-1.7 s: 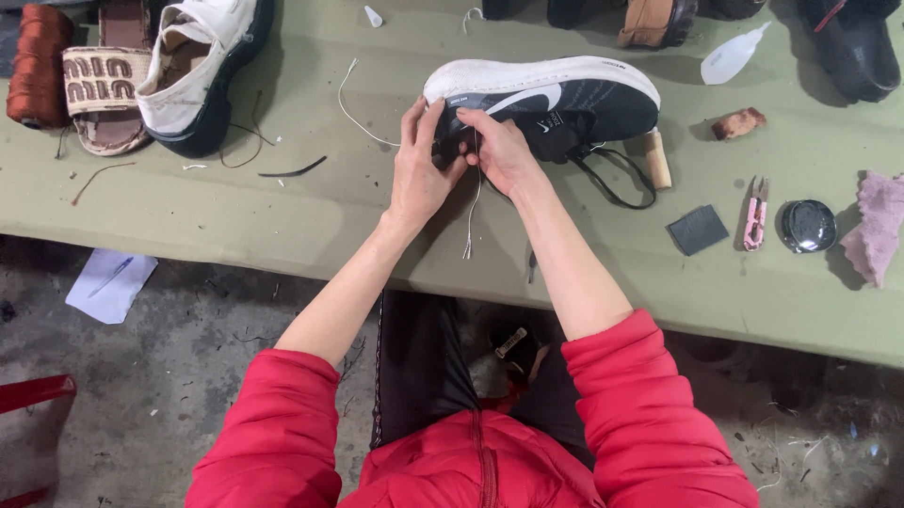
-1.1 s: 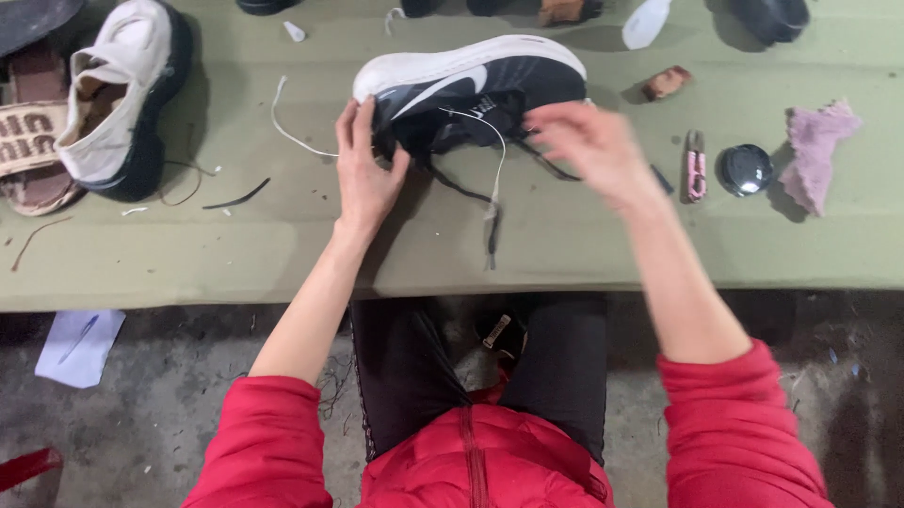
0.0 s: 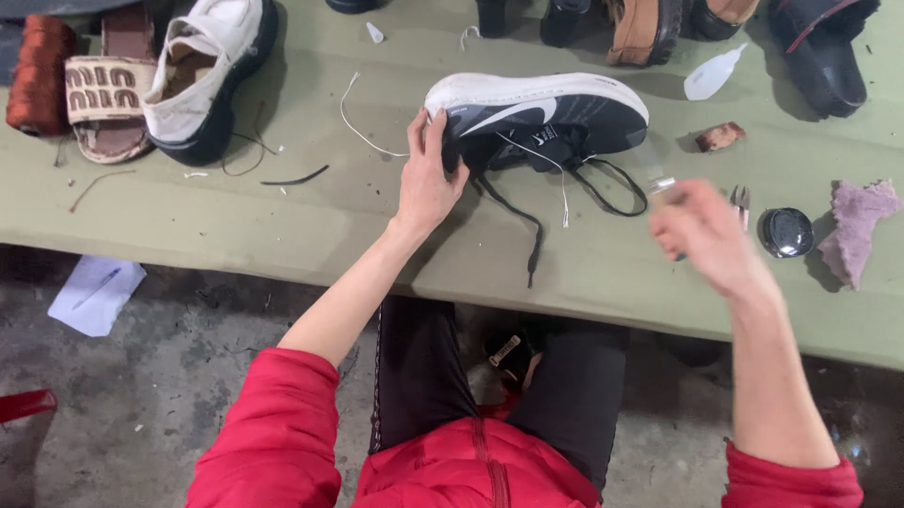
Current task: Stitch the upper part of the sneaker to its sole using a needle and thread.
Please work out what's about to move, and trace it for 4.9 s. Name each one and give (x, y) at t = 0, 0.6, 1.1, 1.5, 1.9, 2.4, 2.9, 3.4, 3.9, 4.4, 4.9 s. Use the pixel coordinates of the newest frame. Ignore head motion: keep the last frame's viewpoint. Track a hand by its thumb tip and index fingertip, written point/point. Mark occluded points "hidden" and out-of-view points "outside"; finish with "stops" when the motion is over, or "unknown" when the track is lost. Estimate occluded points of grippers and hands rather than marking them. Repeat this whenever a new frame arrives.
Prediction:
wooden-handled stitching awl: (664, 195) (494, 163) (486, 155) (489, 155) (487, 149) (483, 149) (487, 153) (486, 148) (486, 146) (488, 147) (490, 139)
white thread: (359, 134) (359, 134) (359, 134) (359, 134) (359, 134) (350, 126) (352, 128) (352, 123) (351, 117) (362, 122) (362, 122)
left hand: (460, 162)/(444, 113) (452, 162)/(435, 111) (451, 160)/(435, 107) (454, 158)/(434, 108) (418, 112)/(421, 98) (424, 109)/(433, 98) (433, 136)/(436, 103) (423, 109)/(426, 112) (400, 94)/(429, 94) (402, 121)/(433, 99) (458, 156)/(439, 85)
right hand: (669, 212)/(666, 196) (492, 166)/(495, 172) (481, 163)/(483, 143) (485, 163)/(484, 143) (485, 161)/(482, 141) (483, 161)/(479, 144) (483, 164)/(481, 145) (486, 160)/(480, 147) (484, 156)/(476, 140) (485, 158)/(478, 138) (486, 148)/(480, 130)

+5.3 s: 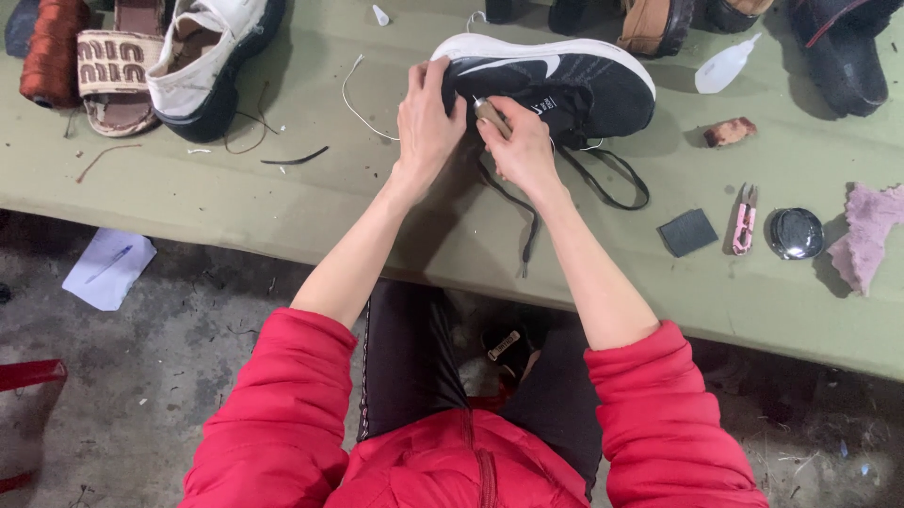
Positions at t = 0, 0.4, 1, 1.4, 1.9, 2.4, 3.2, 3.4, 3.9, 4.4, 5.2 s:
black sneaker with white sole: (544, 90) (548, 102) (550, 106) (549, 106) (548, 112) (535, 138) (534, 137) (532, 137) (528, 126) stops
wooden-handled stitching awl: (489, 114) (486, 96) (478, 94) (480, 97) (482, 113) (475, 156) (477, 162) (479, 165) (483, 160) (477, 161) (475, 159)
left hand: (454, 99)/(448, 64) (440, 69)/(456, 65) (443, 77)/(456, 54) (439, 78)/(453, 53) (443, 94)/(454, 62) (435, 154)/(435, 106) (440, 161)/(431, 107) (440, 162)/(431, 109) (446, 134)/(428, 78) (432, 136)/(421, 88) (426, 137)/(417, 85)
right hand: (486, 123)/(478, 107) (483, 100)/(491, 111) (480, 106)/(488, 113) (479, 109)/(491, 112) (480, 126)/(489, 112) (475, 168)/(481, 148) (472, 171)/(476, 150) (473, 173)/(476, 154) (486, 175)/(480, 144) (478, 170)/(476, 150) (474, 168)/(477, 148)

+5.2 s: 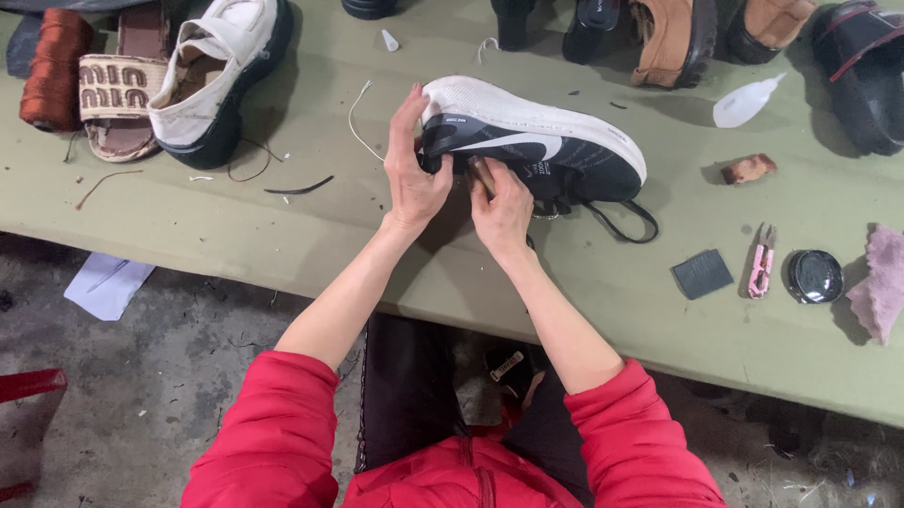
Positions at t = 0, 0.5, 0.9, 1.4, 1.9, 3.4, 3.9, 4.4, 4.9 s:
left hand: (432, 151)/(425, 101) (439, 159)/(435, 98) (442, 160)/(440, 108) (453, 157)/(442, 98) (459, 165)/(446, 97) (465, 144)/(439, 94) (465, 149)/(444, 93) (465, 150)/(444, 96) (472, 145)/(439, 103)

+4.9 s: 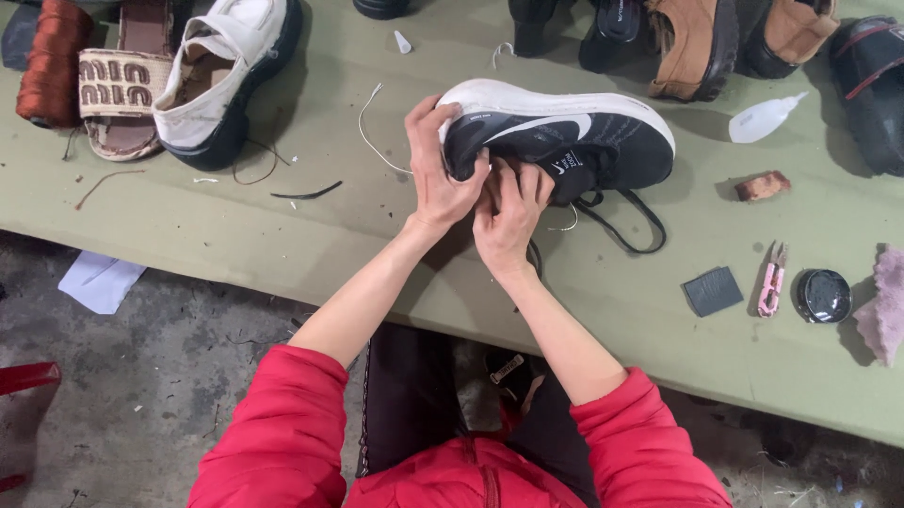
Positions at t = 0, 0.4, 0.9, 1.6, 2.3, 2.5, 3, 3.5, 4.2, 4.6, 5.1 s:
black sneaker with white sole: (559, 140) (560, 144) (559, 143) (560, 142) (558, 142) (559, 141) (557, 121) (557, 113) (562, 123) (560, 127) (553, 126)
wooden-handled stitching awl: (492, 176) (491, 179) (487, 181) (484, 179) (485, 181) (482, 179) (487, 139) (485, 126) (484, 135) (483, 137) (488, 154)
left hand: (487, 151)/(455, 107) (472, 150)/(460, 113) (467, 149)/(456, 116) (469, 154)/(453, 121) (467, 153)/(451, 114) (466, 152)/(451, 113) (476, 133)/(452, 94) (478, 113)/(441, 99) (479, 120)/(462, 106) (473, 122)/(463, 110) (469, 130)/(455, 86)
right hand: (481, 182)/(488, 166) (484, 184)/(495, 160) (486, 184)/(494, 160) (471, 179)/(486, 165) (474, 180)/(486, 164) (471, 181)/(482, 162) (487, 151)/(488, 135) (487, 137)/(491, 135) (482, 147)/(489, 143) (480, 144)/(488, 141) (481, 162)/(484, 128)

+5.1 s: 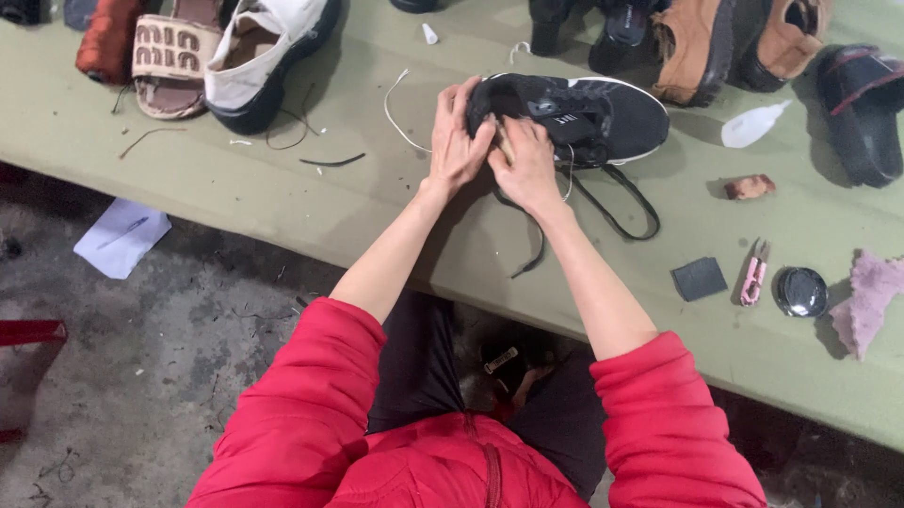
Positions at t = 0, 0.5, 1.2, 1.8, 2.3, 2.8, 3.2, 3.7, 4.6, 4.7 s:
black sneaker with white sole: (565, 120) (565, 132) (564, 121) (565, 120) (557, 123) (553, 119) (553, 123) (561, 145) (566, 146) (568, 147)
wooden-handled stitching awl: (503, 144) (492, 132) (493, 126) (495, 119) (489, 110) (492, 129) (494, 144) (497, 163) (512, 174) (513, 174)
left hand: (489, 119)/(479, 78) (493, 111)/(488, 78) (492, 110)/(486, 65) (490, 93)/(492, 64) (485, 82)/(485, 70) (479, 84)/(487, 63) (469, 122)/(471, 84) (483, 132)/(468, 124) (497, 147)/(491, 103) (498, 149)/(495, 106)
right hand: (497, 151)/(502, 120) (488, 149)/(498, 122) (491, 131)/(499, 109) (495, 122)/(499, 107) (487, 112)/(493, 116) (484, 99)/(489, 104) (479, 145)/(489, 115) (489, 158)/(508, 130) (498, 165)/(510, 147) (499, 165)/(511, 150)

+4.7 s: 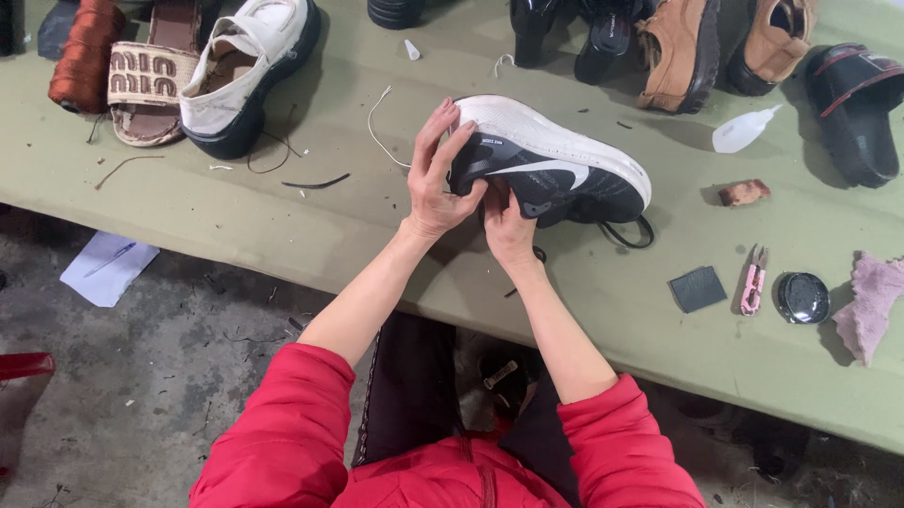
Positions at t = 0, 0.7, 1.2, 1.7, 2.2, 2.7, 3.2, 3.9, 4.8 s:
black sneaker with white sole: (551, 164) (551, 159) (554, 158) (551, 155) (548, 156) (551, 159) (552, 162) (550, 170) (565, 203)
left hand: (481, 166)/(474, 125) (476, 157)/(468, 114) (468, 152)/(463, 110) (460, 148)/(455, 111) (455, 148)/(452, 114) (451, 148)/(454, 117) (452, 151)/(456, 120) (453, 148)/(459, 119) (467, 146)/(473, 142)
right hand: (484, 180)/(496, 165) (482, 187)/(486, 170) (485, 184)/(483, 167) (480, 184)/(477, 170) (486, 183)/(480, 169) (489, 174)/(489, 154) (487, 185)/(484, 169) (477, 187)/(480, 166) (487, 188)/(504, 162)

